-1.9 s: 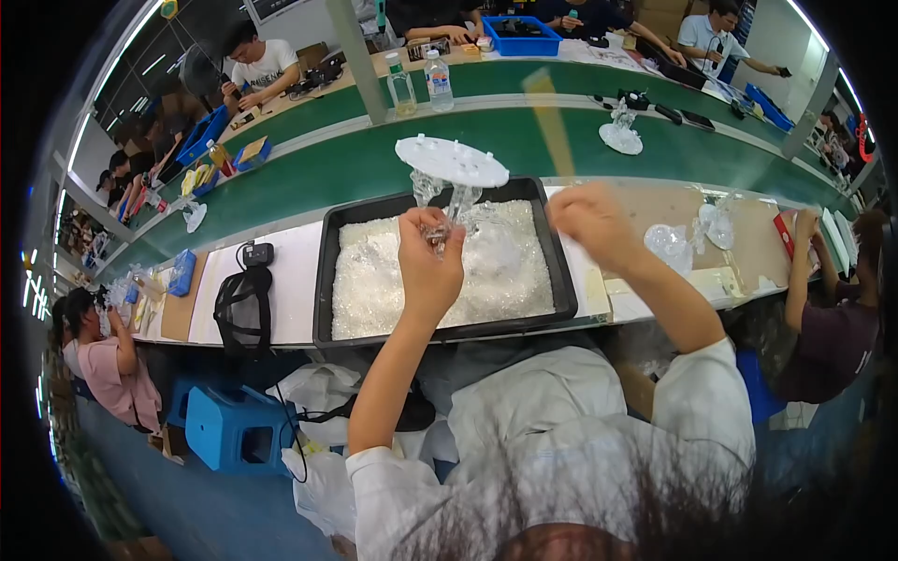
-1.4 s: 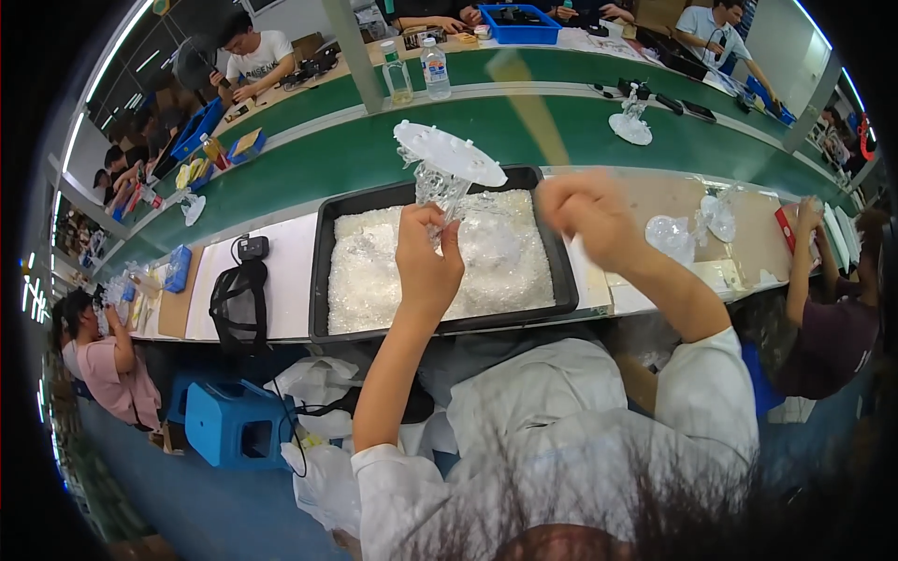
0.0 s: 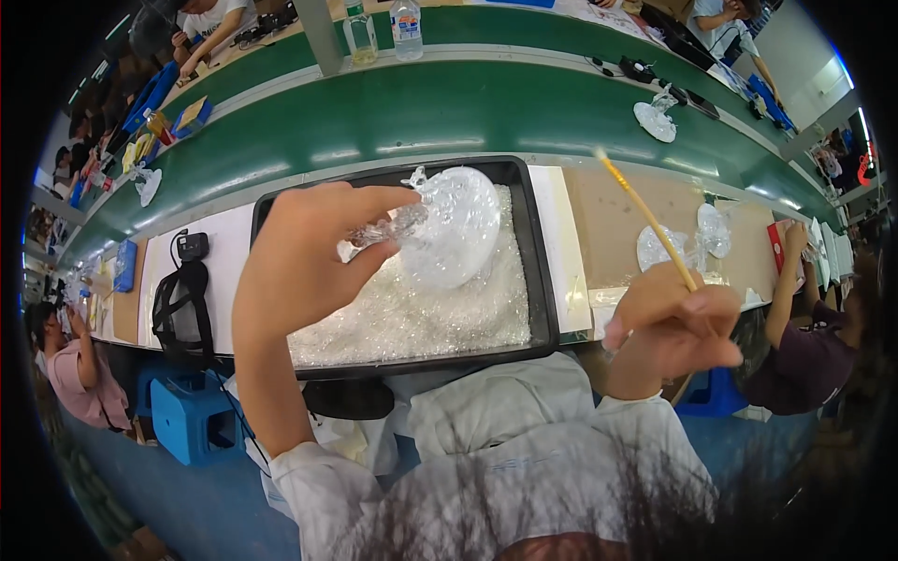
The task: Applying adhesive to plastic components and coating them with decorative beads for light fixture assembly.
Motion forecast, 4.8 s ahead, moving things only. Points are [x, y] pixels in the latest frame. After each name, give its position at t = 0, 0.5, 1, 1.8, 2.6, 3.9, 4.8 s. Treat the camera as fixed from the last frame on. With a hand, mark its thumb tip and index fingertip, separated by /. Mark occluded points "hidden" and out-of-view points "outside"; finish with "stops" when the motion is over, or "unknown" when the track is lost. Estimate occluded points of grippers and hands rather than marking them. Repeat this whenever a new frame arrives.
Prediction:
clear plastic ornament with round white base: [428, 227] [407, 222] [389, 231] [387, 224] [385, 229] [383, 234] [384, 221]
thin wooden paintbrush: [659, 236] [549, 251] [501, 293] [514, 274] [503, 286] [496, 288] [530, 283]
left hand: [387, 247]/[404, 203] [380, 202]/[363, 158] [369, 198]/[349, 159] [373, 196]/[358, 165] [378, 203]/[366, 172] [376, 211]/[367, 178] [364, 243]/[365, 226]
right hand: [731, 370]/[671, 307] [585, 285]/[606, 268] [515, 335]/[552, 307] [511, 312]/[535, 301] [510, 302]/[527, 298] [505, 311]/[518, 309] [567, 335]/[591, 314]

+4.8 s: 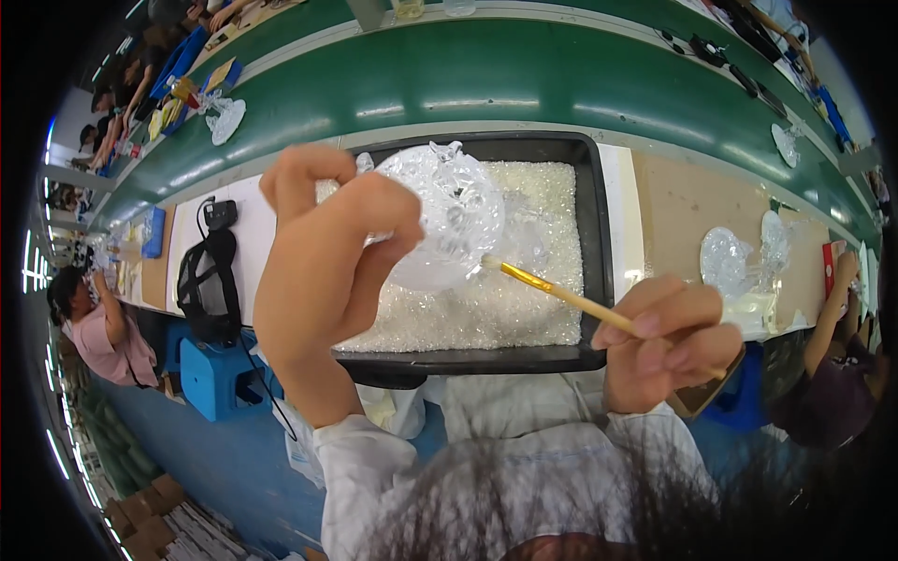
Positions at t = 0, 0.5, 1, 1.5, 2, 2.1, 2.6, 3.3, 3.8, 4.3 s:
clear plastic ornament with round white base: [428, 213] [417, 275] [425, 261] [430, 258] [425, 260] [427, 260] [422, 261] [429, 243] [424, 251] [431, 267]
thin wooden paintbrush: [600, 311] [578, 280] [533, 320] [556, 319] [539, 341] [556, 346] [560, 346] [541, 363] [557, 363] [501, 356]
left hand: [404, 236]/[404, 222] [407, 340]/[374, 333] [418, 344]/[393, 352] [411, 330]/[394, 345] [411, 369]/[387, 362] [413, 387]/[390, 377] [427, 385]/[412, 371] [422, 339]/[373, 308] [375, 323]/[338, 319] [345, 421]/[311, 352]
right hand: [632, 386]/[661, 359] [618, 303]/[649, 289] [542, 347]/[561, 328] [554, 338]/[579, 340] [566, 370]/[595, 356] [573, 390]/[595, 365] [586, 369]/[616, 365] [569, 380]/[605, 396] [581, 382]/[611, 389] [557, 383]/[579, 377]

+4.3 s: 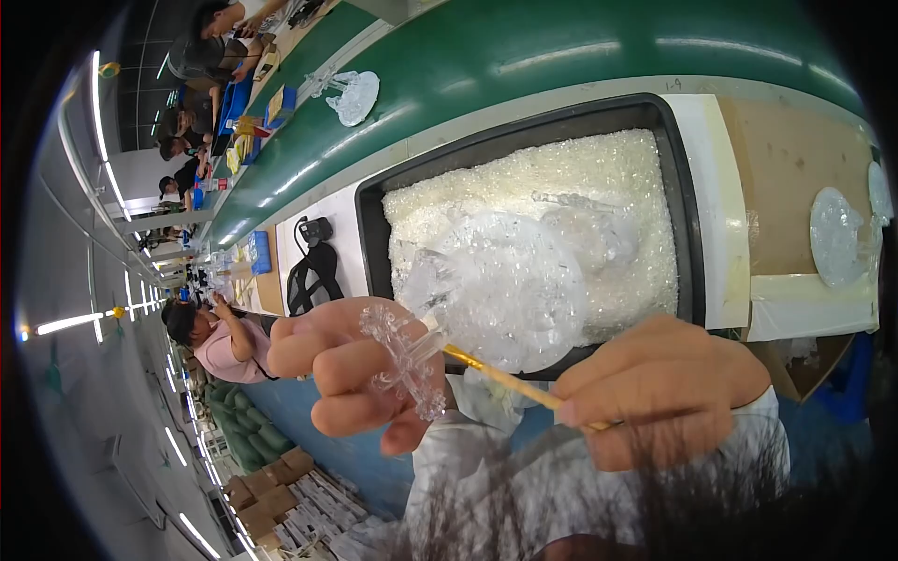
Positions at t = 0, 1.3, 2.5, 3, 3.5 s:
clear plastic ornament with round white base: [480, 302] [479, 332] [478, 334] [467, 329] [463, 329]
thin wooden paintbrush: [540, 397] [666, 342] [644, 337] [608, 345] [634, 368]
left hand: [397, 449]/[374, 391] [324, 427]/[323, 395] [442, 438]/[433, 439] [481, 428]/[452, 425] [478, 428]/[437, 415]
right hand: [596, 425]/[614, 427] [737, 402]/[754, 379] [674, 439]/[694, 385] [627, 366]/[636, 377] [634, 406]/[671, 398]

